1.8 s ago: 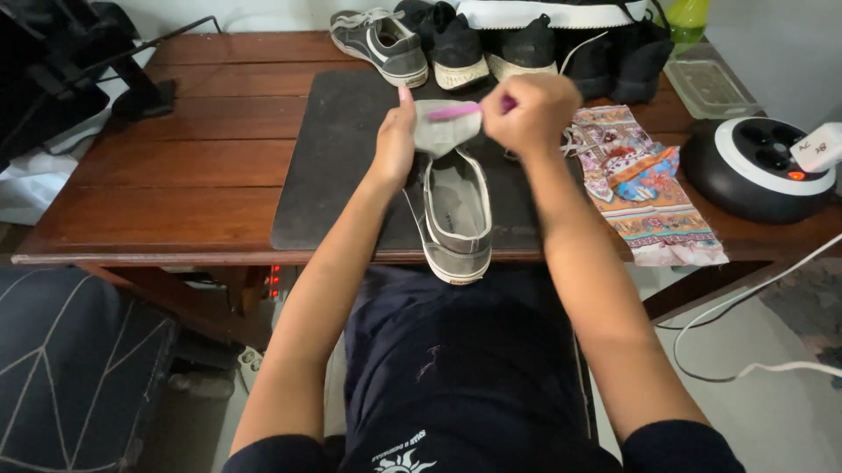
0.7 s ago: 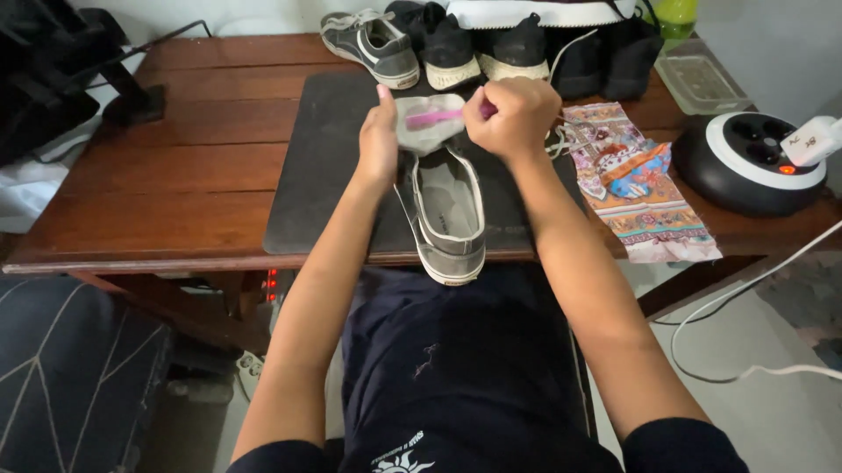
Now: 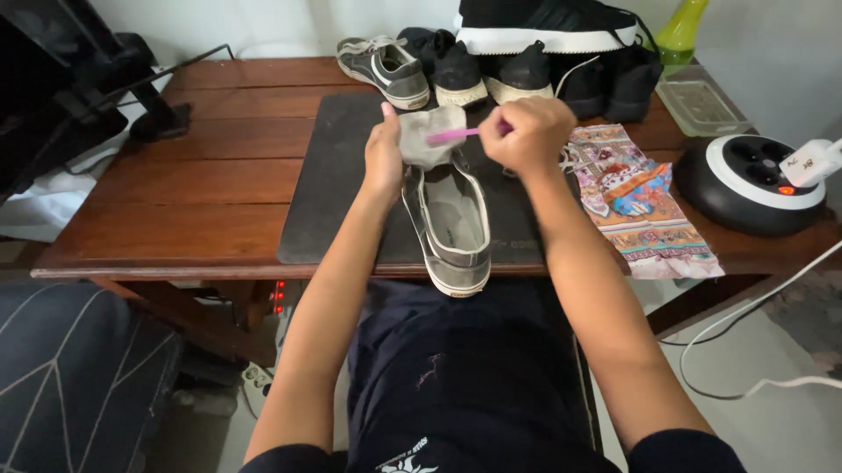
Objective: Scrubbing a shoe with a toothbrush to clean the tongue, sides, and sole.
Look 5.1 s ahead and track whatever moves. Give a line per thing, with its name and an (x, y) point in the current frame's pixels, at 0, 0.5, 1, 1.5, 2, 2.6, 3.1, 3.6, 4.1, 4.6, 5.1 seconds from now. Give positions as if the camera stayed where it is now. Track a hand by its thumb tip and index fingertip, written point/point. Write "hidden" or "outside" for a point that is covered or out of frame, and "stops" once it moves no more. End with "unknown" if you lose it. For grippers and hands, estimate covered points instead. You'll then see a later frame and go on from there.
pink toothbrush: (470, 133) (481, 129) (463, 135) (476, 127) (520, 74) (455, 174) (489, 132) (512, 122) (606, 78) (726, 111) (729, 106)
left hand: (392, 106)/(411, 127) (393, 107)/(410, 129) (388, 102)/(386, 142) (387, 103)/(424, 122) (376, 97)/(404, 132) (431, 212)/(441, 194) (451, 208)/(453, 209) (460, 221)/(489, 177) (441, 187)/(435, 158) (427, 226)/(438, 212) (393, 161)/(416, 179)
right hand: (506, 112)/(511, 137) (518, 112)/(519, 134) (496, 115)/(497, 129) (511, 110)/(513, 128) (535, 67)/(522, 111) (458, 208)/(451, 162) (491, 175)/(480, 164) (502, 174)/(495, 156) (601, 100)/(607, 87) (754, 121)/(763, 106) (742, 113)/(742, 112)

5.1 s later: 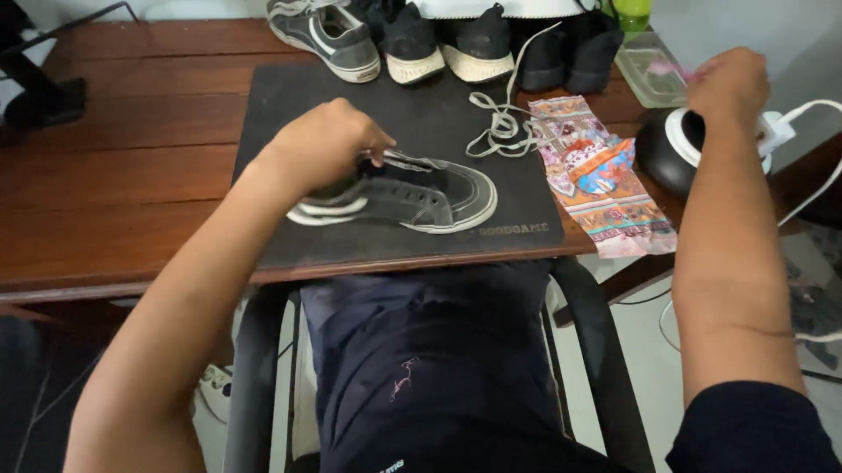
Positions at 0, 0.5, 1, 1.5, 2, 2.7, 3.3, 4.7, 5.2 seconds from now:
unlaced black sneaker with white stripe: (392, 191) (390, 181) (386, 203) (387, 191) (388, 188) (387, 187) (389, 188) (326, 198) (292, 201)
pink toothbrush: (684, 75) (710, 25) (495, 139) (506, 212) (507, 214) (512, 217) (507, 217) (471, 273) (466, 278)
left hand: (344, 147)/(372, 166) (387, 197)/(362, 205) (404, 256)/(369, 204) (428, 236)/(429, 212) (423, 219)/(421, 209) (413, 212)/(409, 210) (357, 201)/(242, 105) (313, 232)/(359, 181) (278, 248)/(349, 172)
right hand: (696, 83)/(696, 82) (682, 31)/(702, 20) (522, 163)/(523, 143) (527, 220)/(530, 215) (528, 230)/(532, 234) (527, 235)/(532, 236) (514, 237)/(525, 239) (489, 263)/(485, 278) (493, 271)/(490, 280)

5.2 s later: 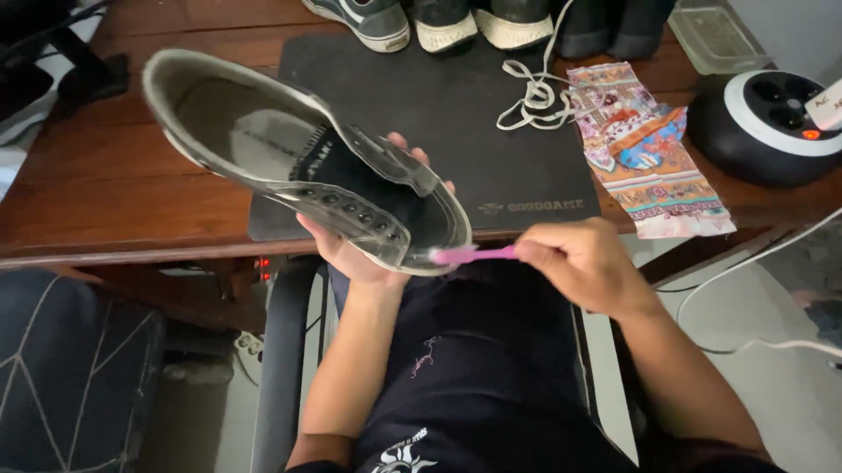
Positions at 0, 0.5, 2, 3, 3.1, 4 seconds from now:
unlaced black sneaker with white stripe: (316, 168) (342, 158) (385, 166) (387, 171) (390, 171) (383, 172)
pink toothbrush: (492, 254) (467, 265) (494, 272) (492, 275) (486, 288) (507, 254)
left hand: (303, 217)/(373, 141) (322, 199)/(389, 134) (397, 241)/(441, 158) (380, 240)/(438, 161) (382, 242)/(443, 162) (384, 249)/(435, 162)
right hand: (520, 247)/(517, 257) (494, 248)/(525, 271) (516, 228)/(557, 261) (509, 230)/(552, 261) (504, 242)/(546, 270) (537, 211)/(572, 244)

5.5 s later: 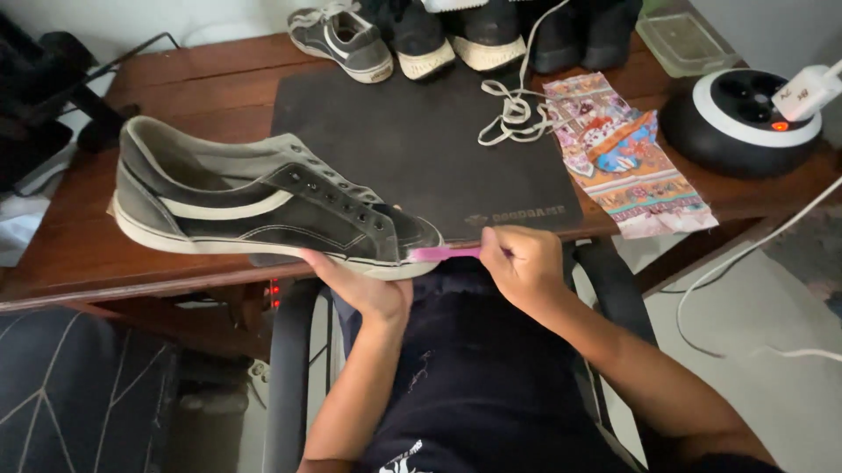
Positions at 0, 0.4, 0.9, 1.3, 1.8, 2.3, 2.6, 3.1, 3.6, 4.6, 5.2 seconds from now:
unlaced black sneaker with white stripe: (276, 200) (306, 197) (297, 192) (301, 187) (301, 192) (300, 178) (303, 180) (337, 178) (377, 175) (358, 187) (316, 186)
pink toothbrush: (459, 252) (456, 252) (452, 250) (450, 267) (450, 280) (458, 284) (454, 289) (457, 303) (451, 312) (484, 285) (465, 291)
left hand: (312, 244)/(319, 196) (342, 243)/(357, 196) (321, 235)/(343, 187) (321, 246)/(353, 191) (360, 276)/(334, 186) (342, 263)/(338, 168) (323, 262)/(351, 178) (321, 247)/(393, 181) (340, 231)/(427, 185) (326, 251)/(427, 195) (305, 266)/(389, 184)
right hand: (488, 225)/(511, 269) (482, 225)/(506, 268) (484, 242)/(490, 270) (470, 261)/(478, 281) (466, 272)/(480, 296) (474, 275)/(481, 303) (470, 284)/(504, 306) (475, 292)/(508, 305) (467, 301)/(495, 315) (500, 278)/(541, 295) (486, 290)/(514, 307)

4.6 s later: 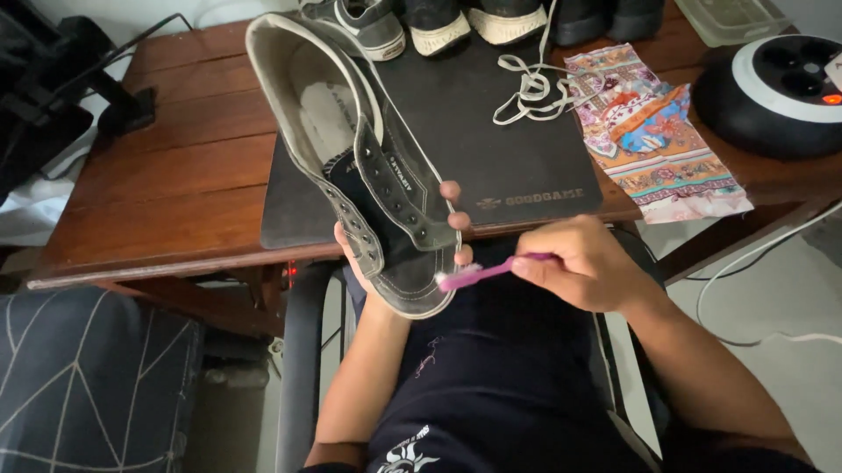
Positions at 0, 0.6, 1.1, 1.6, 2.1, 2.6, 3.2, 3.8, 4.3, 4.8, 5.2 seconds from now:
unlaced black sneaker with white stripe: (362, 168) (319, 167) (334, 173) (336, 172) (284, 188) (274, 206) (253, 212) (252, 217) (263, 217) (266, 217) (250, 212)
pink toothbrush: (492, 271) (473, 276) (477, 269) (474, 269) (468, 253) (454, 233) (451, 240) (453, 243) (453, 239) (448, 234) (445, 232)
left hand: (330, 234)/(434, 177) (308, 250)/(395, 165) (328, 247)/(399, 172) (325, 229)/(418, 187) (302, 247)/(345, 165) (340, 273)/(367, 175) (335, 268)/(361, 171) (330, 267)/(356, 168) (333, 266)/(358, 165) (339, 251)/(363, 153) (329, 265)/(354, 168)
right hand: (509, 264)/(553, 282) (495, 275)/(524, 294) (500, 273)/(525, 291) (498, 276)/(514, 294) (495, 266)/(522, 297) (475, 256)/(499, 286) (472, 259)/(493, 290) (474, 266)/(496, 296) (475, 261)/(493, 293) (470, 256)/(488, 287) (466, 259)/(492, 289)

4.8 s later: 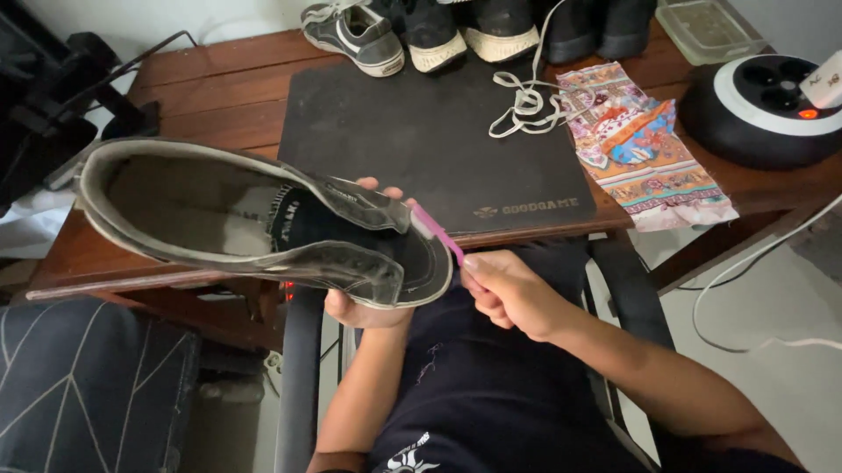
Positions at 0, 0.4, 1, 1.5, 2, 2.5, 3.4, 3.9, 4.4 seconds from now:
unlaced black sneaker with white stripe: (270, 221) (255, 215) (263, 208) (279, 195) (324, 180) (329, 182) (316, 178) (333, 158) (320, 159)
pink toothbrush: (446, 239) (443, 237) (446, 249) (456, 243) (463, 255) (454, 275) (466, 278) (441, 269) (438, 263)
left hand: (341, 254)/(364, 160) (331, 268)/(355, 174) (324, 270)/(342, 177) (318, 263)/(339, 174) (315, 236)/(383, 171) (314, 241)/(399, 180) (316, 229)/(368, 173) (355, 221)/(374, 184) (339, 218)/(337, 180)
right hand: (467, 261)/(485, 291) (464, 263)/(489, 293) (469, 269)/(492, 304) (489, 259)/(483, 276) (485, 257)/(506, 280) (478, 278)/(505, 292) (489, 271)/(511, 297) (454, 266)/(494, 299) (458, 267)/(494, 307)

